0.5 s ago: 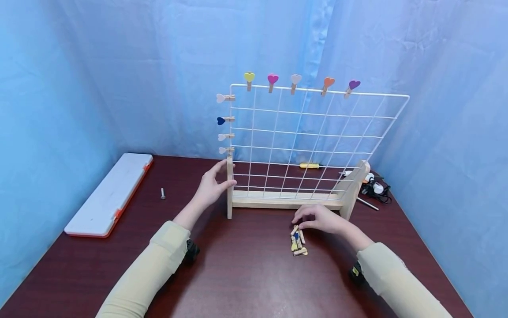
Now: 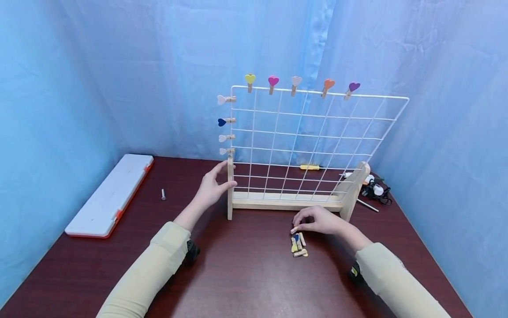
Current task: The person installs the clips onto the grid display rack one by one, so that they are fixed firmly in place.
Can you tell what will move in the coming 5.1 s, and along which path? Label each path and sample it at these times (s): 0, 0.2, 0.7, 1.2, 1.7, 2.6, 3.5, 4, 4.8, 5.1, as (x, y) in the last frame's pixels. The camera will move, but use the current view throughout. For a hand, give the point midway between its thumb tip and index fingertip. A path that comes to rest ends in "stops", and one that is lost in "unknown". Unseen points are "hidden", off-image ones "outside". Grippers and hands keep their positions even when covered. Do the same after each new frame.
orange heart clip: (295, 230) (300, 222) (342, 169) (385, 91) (374, 93) stops
yellow heart clip: (302, 238) (302, 238) (302, 238) (302, 238) (302, 238) (302, 238) (303, 237) (314, 216) (405, 100) (404, 91)
right hand: (299, 226) (304, 218) (343, 162) (391, 80) (377, 85) (320, 186) (307, 235) (318, 214) (411, 96) (414, 82)

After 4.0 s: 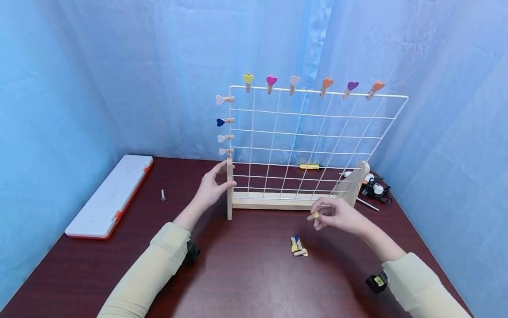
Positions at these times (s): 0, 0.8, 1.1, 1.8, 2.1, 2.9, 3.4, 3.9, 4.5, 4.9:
yellow heart clip: (314, 216) (404, 99) (402, 89) stops
navy heart clip: (298, 241) (298, 241) (298, 241) (298, 241) (298, 241) (297, 238) (299, 234) (328, 189) (406, 129) (408, 117)
right hand: (317, 214) (410, 94) (413, 80) (405, 83) (386, 109) (297, 235) (303, 231) (333, 187) (418, 127) (420, 116)

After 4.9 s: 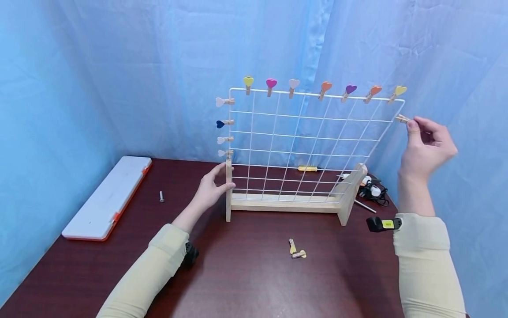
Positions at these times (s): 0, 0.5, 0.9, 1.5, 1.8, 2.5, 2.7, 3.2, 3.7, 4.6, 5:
yellow heart clip: (292, 246) (292, 246) (292, 246) (292, 246) (292, 245) (294, 233) (307, 212) (374, 157) (393, 139) (388, 138) (388, 138)
right hand: (416, 119) (407, 116) (411, 117) (300, 214) (294, 240) (296, 232) (310, 211) (382, 158) (403, 138) (392, 141) (320, 203)

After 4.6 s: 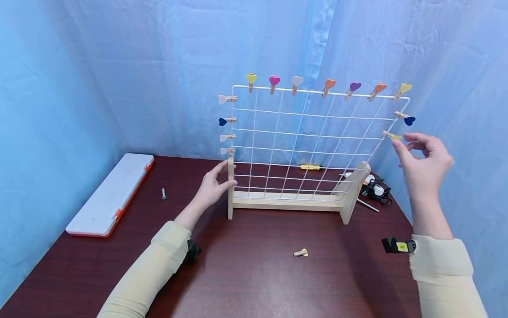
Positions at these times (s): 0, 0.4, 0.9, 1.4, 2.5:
yellow heart clip: (301, 253) (301, 253) (301, 253) (302, 248) (385, 159)
right hand: (397, 139) (322, 202) (306, 252) (308, 247) (392, 161)

